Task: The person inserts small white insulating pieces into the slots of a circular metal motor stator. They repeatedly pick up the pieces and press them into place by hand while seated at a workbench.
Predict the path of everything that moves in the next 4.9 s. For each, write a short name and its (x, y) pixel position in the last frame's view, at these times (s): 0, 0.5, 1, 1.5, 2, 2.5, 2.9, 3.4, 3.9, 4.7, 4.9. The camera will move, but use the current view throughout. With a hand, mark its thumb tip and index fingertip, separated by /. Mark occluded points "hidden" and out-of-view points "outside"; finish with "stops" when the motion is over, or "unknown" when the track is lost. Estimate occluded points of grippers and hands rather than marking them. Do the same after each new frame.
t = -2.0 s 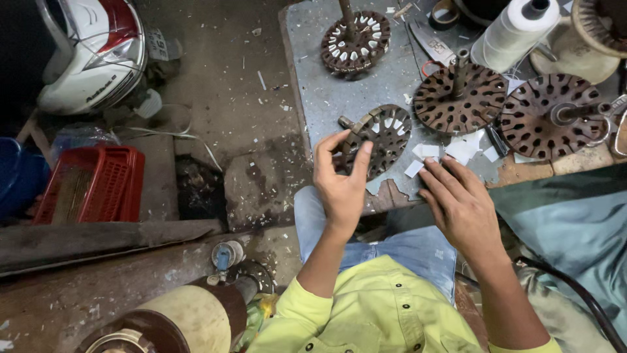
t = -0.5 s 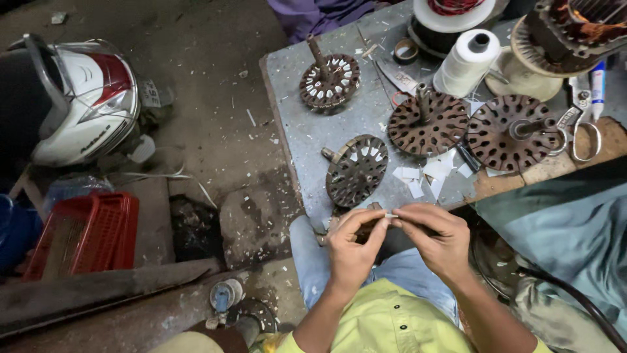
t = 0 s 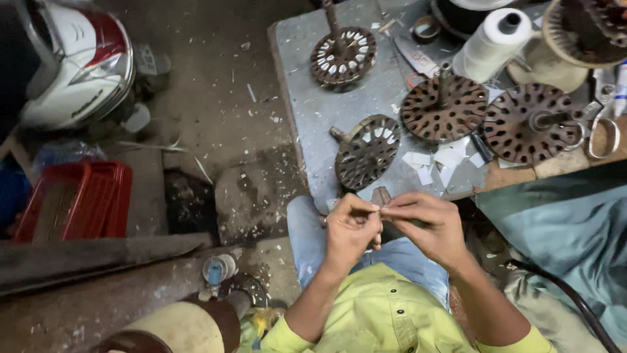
small white insulating piece: (380, 210) (376, 158) (356, 143) (361, 147) hidden hidden hidden hidden hidden hidden hidden
small white insulating piece: hidden hidden hidden hidden hidden (413, 160) (420, 166) (388, 190) (374, 199) (359, 145) (358, 150)
left hand: (378, 215)/(372, 209) (331, 171)/(330, 159) (338, 154)/(344, 141) (339, 156)/(344, 141) (343, 162)/(335, 145) (348, 162)/(341, 146) (363, 181)/(341, 167) (384, 198)/(382, 188) (372, 203)/(365, 201) (348, 156)/(350, 141) (347, 156)/(350, 141)
right hand: (393, 223)/(387, 208) (380, 168)/(381, 155) (362, 152)/(363, 140) (364, 153)/(368, 140) (444, 151)/(446, 140) (423, 171)/(418, 153) (422, 175)/(423, 157) (401, 200)/(398, 186) (393, 220)/(383, 200) (367, 154)/(366, 142) (366, 157)/(367, 139)

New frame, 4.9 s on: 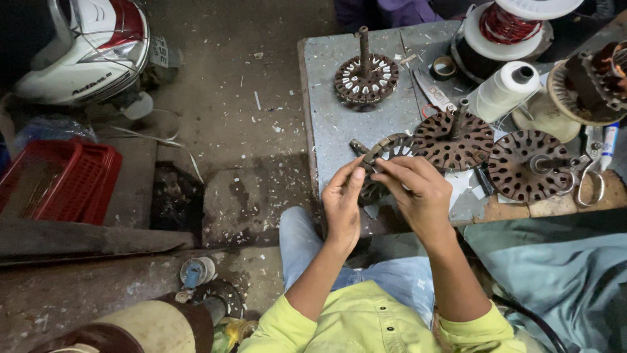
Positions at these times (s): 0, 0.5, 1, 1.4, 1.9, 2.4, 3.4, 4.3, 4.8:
small white insulating piece: hidden hidden hidden (420, 184) (436, 201) (414, 199) (397, 220) (385, 160) (386, 162)
left hand: (360, 173)/(363, 159) (360, 173)/(359, 157) (369, 168)/(364, 150) (376, 168)/(363, 151) (387, 194)/(378, 183) (402, 207)/(399, 201) (388, 222)/(386, 215) (368, 166)/(371, 152) (367, 168)/(370, 153)
right hand: (379, 175)/(383, 159) (377, 173)/(380, 162) (452, 198)/(453, 186) (420, 195)/(427, 180) (439, 207)/(443, 194) (418, 204)/(421, 195) (405, 231)/(403, 216) (388, 167)/(391, 156) (391, 166)/(396, 157)

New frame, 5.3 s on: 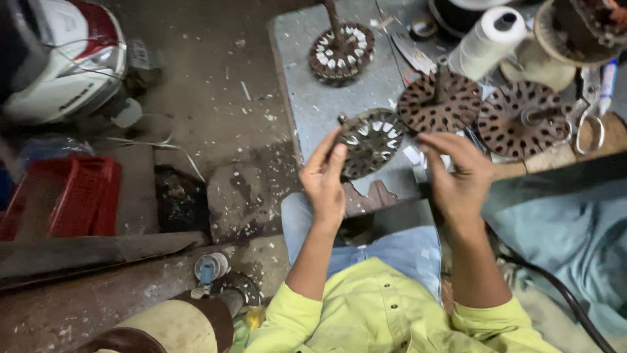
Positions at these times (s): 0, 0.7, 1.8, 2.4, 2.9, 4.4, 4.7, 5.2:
small white insulating piece: hidden (434, 191) (387, 201) (408, 192) (373, 156) hidden hidden hidden
small white insulating piece: hidden hidden hidden hidden hidden (412, 153) (411, 165) (403, 205)
left hand: (345, 149)/(337, 131) (346, 159)/(332, 145) (385, 207)/(382, 201) (344, 158)/(331, 140) (345, 150)/(340, 132) (346, 160)/(337, 139) (337, 162)/(325, 142) (384, 211)/(380, 199)
right hand: (421, 149)/(422, 137) (446, 197)/(446, 191) (400, 213)/(396, 196) (416, 197)/(419, 184) (379, 162)/(380, 151) (427, 168)/(430, 149) (405, 205)/(409, 171) (410, 213)/(413, 199)

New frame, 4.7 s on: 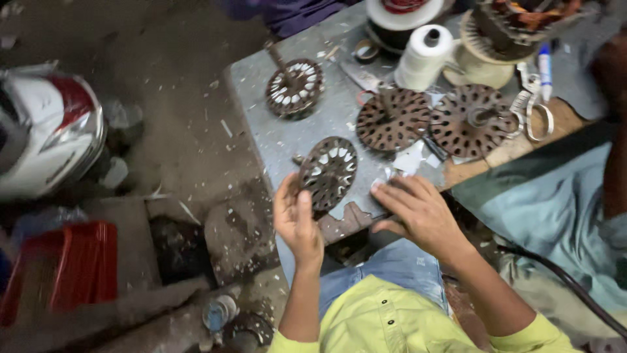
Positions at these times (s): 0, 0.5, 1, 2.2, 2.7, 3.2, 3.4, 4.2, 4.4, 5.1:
small white insulating piece: (377, 183) (378, 223) (350, 238) (373, 222) (320, 176) (314, 169) (313, 170) hidden hidden hidden
left hand: (306, 194)/(291, 175) (362, 232)/(355, 221) (341, 240)/(337, 232) (315, 189)/(307, 174) (309, 179)/(307, 164) (309, 181)/(307, 167) (308, 182)/(307, 167) (299, 193)/(295, 179) (296, 197)/(289, 184) (300, 209)/(294, 194)
right hand: (381, 223)/(376, 189) (387, 229)/(387, 216) (367, 242)/(362, 231) (382, 224)/(381, 212) (331, 182)/(328, 169) (321, 175)/(320, 163) (321, 176)/(319, 164) (330, 191)/(324, 175) (334, 200)/(324, 179) (333, 199)/(324, 183)

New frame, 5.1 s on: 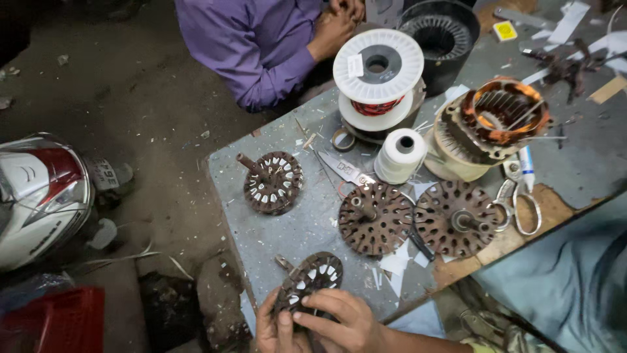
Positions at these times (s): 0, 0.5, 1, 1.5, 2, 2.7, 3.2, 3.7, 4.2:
dark slotted metal stator with shaft: (310, 288) (306, 287) (310, 307) (308, 310) (306, 304) stops
small white insulating piece: hidden hidden hidden hidden hidden (392, 291) (340, 335) (334, 347) (349, 352)
left hand: (284, 313)/(278, 294) (280, 298)/(274, 280) (282, 309)/(276, 291) (284, 314)/(276, 296) (289, 316)/(279, 294) (290, 349)/(276, 340) (331, 342)/(326, 335) (334, 352)/(329, 348) (305, 347)/(288, 337)
right hand: (314, 326)/(302, 314) (313, 327)/(304, 318) (316, 337)/(306, 331) (316, 339)/(301, 332) (397, 286)/(405, 274) (401, 295)/(403, 289) (351, 340)/(348, 321) outside/(339, 345) (357, 352)/(355, 345)

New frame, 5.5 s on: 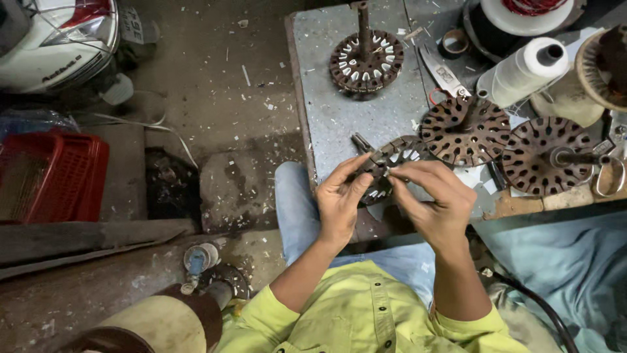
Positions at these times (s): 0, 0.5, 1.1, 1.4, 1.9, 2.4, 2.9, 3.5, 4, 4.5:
small white insulating piece: hidden hidden hidden hidden hidden hidden (466, 184) (427, 216) (393, 228) (374, 229)
left hand: (370, 177)/(367, 156) (367, 177)/(367, 157) (365, 177)/(364, 157) (360, 184)/(356, 163) (356, 177)/(353, 159) (356, 174)/(354, 156) (369, 181)/(353, 157) (416, 218)/(416, 208) (391, 234)/(389, 226) (367, 232)/(361, 226)
right hand: (396, 178)/(400, 167) (386, 178)/(391, 164) (390, 178)/(396, 168) (432, 211)/(437, 202) (457, 193)/(462, 175) (456, 190)/(464, 177) (473, 192)/(483, 180) (426, 226)/(434, 220) (403, 238)/(402, 226) (392, 251)/(393, 235)

